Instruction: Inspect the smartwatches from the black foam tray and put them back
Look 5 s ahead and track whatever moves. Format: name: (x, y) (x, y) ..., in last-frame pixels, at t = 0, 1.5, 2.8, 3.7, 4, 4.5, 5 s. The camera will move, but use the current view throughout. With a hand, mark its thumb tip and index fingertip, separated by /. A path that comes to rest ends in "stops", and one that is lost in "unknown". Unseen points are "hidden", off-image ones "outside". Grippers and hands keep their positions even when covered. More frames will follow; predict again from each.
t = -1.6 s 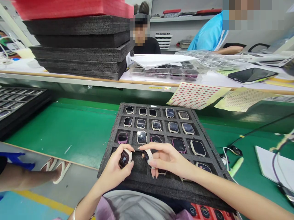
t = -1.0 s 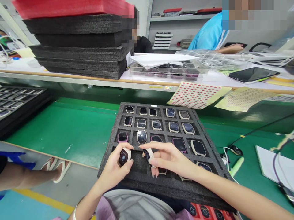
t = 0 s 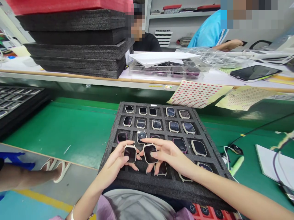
cream-cased smartwatch: (130, 154) (125, 157) (125, 159) (125, 159) (125, 160) (125, 159) (130, 152)
left hand: (129, 155)/(134, 141) (130, 161)/(133, 146) (129, 162)/(133, 151) (129, 163)/(132, 153) (130, 164)/(133, 153) (130, 163)/(132, 153) (129, 154)/(133, 140)
right hand: (150, 153)/(140, 139) (150, 163)/(139, 145) (149, 164)/(139, 149) (148, 164)/(139, 150) (149, 164)/(139, 149) (149, 163)/(140, 148) (151, 156)/(143, 140)

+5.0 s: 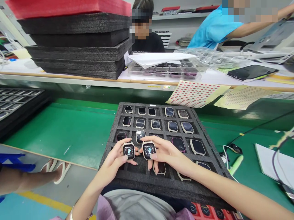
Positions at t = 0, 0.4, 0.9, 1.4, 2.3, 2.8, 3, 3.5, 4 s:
cream-cased smartwatch: (129, 151) (129, 153) (123, 150) (119, 155) (118, 154) (115, 159) stops
cream-cased smartwatch: (149, 150) (149, 153) (146, 154) (134, 164) stops
cream-cased smartwatch: (160, 169) (160, 169) (160, 169) (160, 169) (160, 169) (165, 172) (172, 175) (195, 174) (186, 177)
cream-cased smartwatch: (184, 177) (184, 177) hidden hidden (182, 171) (199, 177) (215, 175) (221, 178) (215, 178)
left hand: (128, 153)/(132, 139) (129, 155)/(133, 140) (123, 152)/(124, 137) (121, 155)/(123, 143) (121, 163)/(121, 143) (164, 169)/(160, 160) (169, 171)/(167, 166) (180, 158)/(179, 151) (187, 176)/(180, 161)
right hand: (149, 155)/(142, 139) (148, 152)/(140, 138) (145, 168)/(138, 140) (146, 168)/(139, 154) (187, 171)/(180, 163) (191, 174)/(189, 168) (207, 169)/(199, 160) (214, 176)/(200, 157) (212, 177)/(195, 159)

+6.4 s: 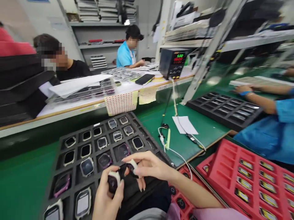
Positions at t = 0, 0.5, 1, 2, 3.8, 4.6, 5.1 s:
cream-cased smartwatch: (113, 182) (109, 174) (111, 175) (103, 183) (97, 183) stops
cream-cased smartwatch: (132, 169) (128, 163) (130, 164) (122, 168) stops
cream-cased smartwatch: hidden hidden hidden (140, 160) (126, 141) (122, 146) (122, 147)
purple smartwatch: (62, 185) (62, 185) (62, 185) (62, 185) (60, 161) (74, 158) (71, 162)
left hand: (124, 176)/(117, 166) (111, 176)/(109, 157) (112, 177)/(112, 160) (108, 178)/(108, 163) (53, 162)/(60, 148) (77, 159)/(75, 146) (75, 160)/(73, 148)
right hand: (135, 172)/(122, 160) (131, 165)/(121, 149) (130, 163)/(122, 151) (143, 160)/(141, 154) (125, 139)/(121, 128) (122, 145)/(116, 137) (125, 146)/(116, 139)

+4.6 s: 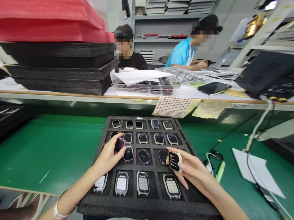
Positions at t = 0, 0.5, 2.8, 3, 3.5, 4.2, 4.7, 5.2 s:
cream-cased smartwatch: (175, 161) (177, 164) (178, 162) (177, 161) (173, 158) (156, 151) (158, 153) (192, 187)
purple smartwatch: (120, 144) (117, 146) (115, 145) (113, 144) (113, 143) (131, 152) (132, 155) (132, 156)
left hand: (124, 147)/(124, 134) (122, 147)/(121, 135) (119, 146)/(120, 133) (118, 145)/(119, 133) (121, 144)/(119, 133) (131, 156)/(135, 141) (135, 156)/(137, 145) (136, 155)/(138, 147)
right hand: (178, 161)/(167, 146) (185, 166)/(170, 150) (182, 158)/(170, 146) (181, 158)/(170, 146) (180, 157)/(168, 142) (158, 153)/(150, 135) (157, 158)/(151, 138) (196, 197)/(180, 173)

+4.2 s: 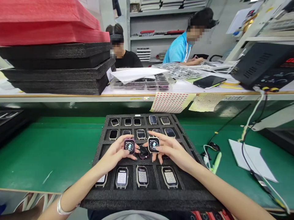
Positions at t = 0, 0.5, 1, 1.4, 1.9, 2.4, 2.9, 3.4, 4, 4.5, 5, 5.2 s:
cream-cased smartwatch: (154, 145) (156, 147) (189, 176) (193, 177) stops
purple smartwatch: (130, 146) (130, 149) (130, 149) (129, 150) (110, 150) stops
silver-cased smartwatch: (127, 149) (127, 149) (127, 149) (127, 149) (127, 149) (130, 151) (141, 136) (137, 138) (137, 140) stops
cream-cased smartwatch: hidden hidden (179, 150) (179, 151) (180, 151) (171, 134) (161, 129) (159, 134) (157, 138) (158, 140) stops
left hand: (130, 151)/(134, 137) (133, 150)/(136, 140) (134, 149)/(136, 142) (133, 149)/(135, 140) (114, 154)/(115, 142) (133, 148)/(132, 146) (145, 127)/(145, 127) (142, 139)/(142, 131) (141, 144)/(143, 133) stops
right hand: (156, 146)/(148, 130) (155, 151)/(149, 133) (193, 185)/(178, 164) (185, 158)/(177, 149) (174, 149)/(180, 148) (168, 126)/(165, 129) (164, 126)/(157, 117) (162, 133)/(153, 123) (160, 138)/(150, 128) (161, 140)/(150, 131) stops

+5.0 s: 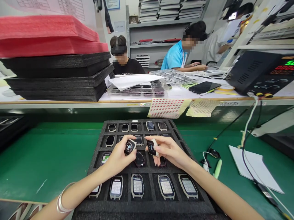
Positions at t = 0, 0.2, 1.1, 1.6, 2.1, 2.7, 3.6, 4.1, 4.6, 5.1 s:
silver-cased smartwatch: (130, 147) (130, 147) (129, 146) (133, 146) (134, 146) (132, 147) (122, 157) (124, 161) (126, 165) hidden
cream-cased smartwatch: (152, 147) (151, 147) (150, 145) (151, 144) (152, 145) (151, 146) hidden hidden (181, 165) hidden
purple smartwatch: (140, 159) (140, 159) (140, 159) (140, 159) (140, 159) (140, 159) (140, 159) (141, 159) (142, 147) (137, 147)
purple smartwatch: (161, 161) (161, 161) (161, 161) (161, 161) (161, 161) (161, 161) (161, 161) (155, 159) (162, 142) (154, 145)
left hand: (134, 151)/(136, 141) (134, 152)/(136, 141) (136, 150)/(135, 135) (134, 151)/(136, 139) (135, 151)/(137, 141) (138, 146)/(138, 141) (128, 161)/(127, 152) (147, 163)/(145, 161) (145, 139)/(145, 138) (145, 149)/(143, 141)
right hand: (154, 147)/(144, 137) (154, 146)/(144, 137) (154, 144)/(145, 134) (152, 146)/(145, 132) (151, 145)/(145, 133) (152, 147)/(145, 135) (163, 160)/(161, 157) (155, 163)/(159, 158) (160, 140)/(158, 137) (157, 147)/(149, 135)

